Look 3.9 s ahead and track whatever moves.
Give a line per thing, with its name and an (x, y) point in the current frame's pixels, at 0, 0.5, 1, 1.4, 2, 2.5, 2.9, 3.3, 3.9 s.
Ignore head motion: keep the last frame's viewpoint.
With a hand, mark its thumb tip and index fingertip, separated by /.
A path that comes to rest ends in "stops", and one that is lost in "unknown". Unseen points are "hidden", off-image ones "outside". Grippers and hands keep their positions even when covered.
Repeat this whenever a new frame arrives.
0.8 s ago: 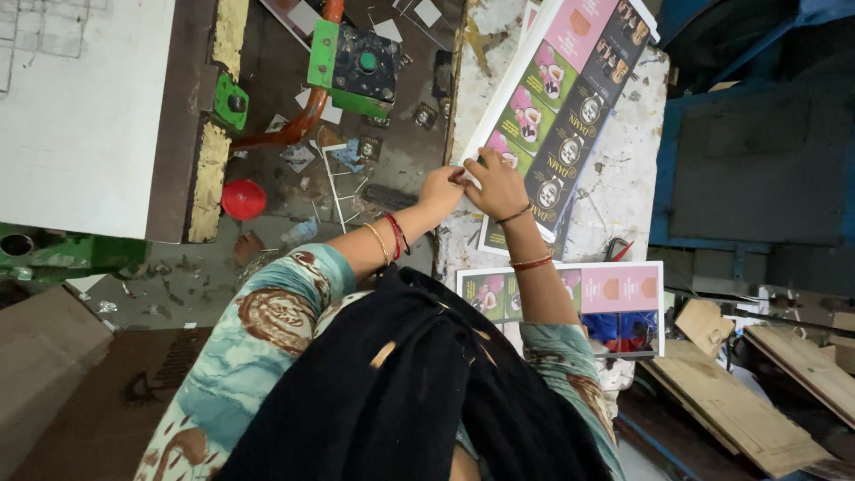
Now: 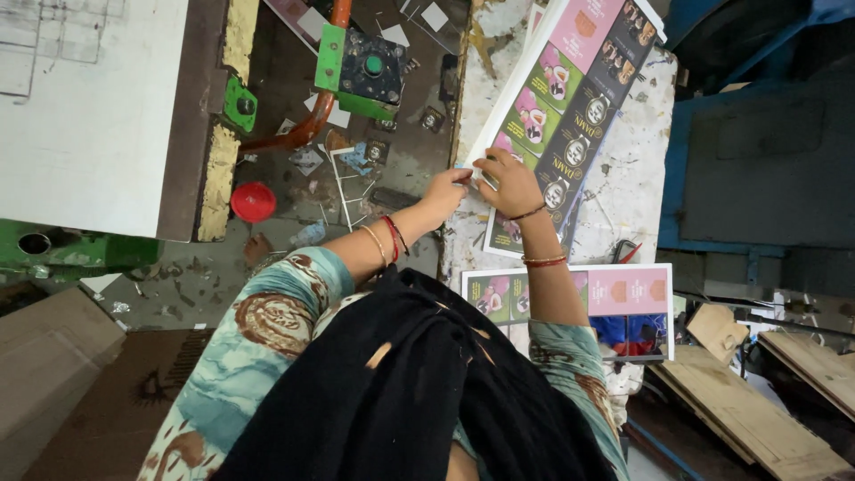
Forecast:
printed label sheet with pink, green and black panels: (566, 104) (568, 104) (571, 98) (572, 121) (488, 76) outside outside outside outside
left hand: (466, 191)/(472, 172) (469, 174)/(476, 172) (473, 169)/(472, 177) (476, 185)/(478, 184) (351, 153)/(360, 132) outside outside outside outside
right hand: (480, 183)/(477, 164) (481, 182)/(478, 164) (480, 183)/(478, 165) (532, 232)/(553, 214) (441, 222)/(463, 199) (215, 18)/outside outside outside outside

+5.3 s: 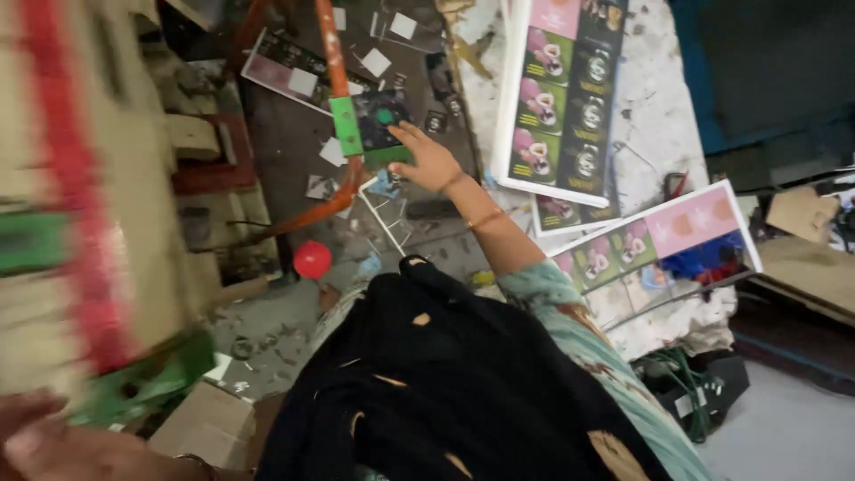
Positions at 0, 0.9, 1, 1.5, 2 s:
left hand: (67, 370)/(38, 364) (338, 239)/(329, 224) (343, 234)/(335, 219) (484, 186)/(484, 173) (493, 191)/(491, 183)
right hand: (392, 169)/(392, 127) (505, 178)/(496, 159) (507, 176)/(500, 158) (505, 172)/(493, 159) (505, 180)/(495, 166)

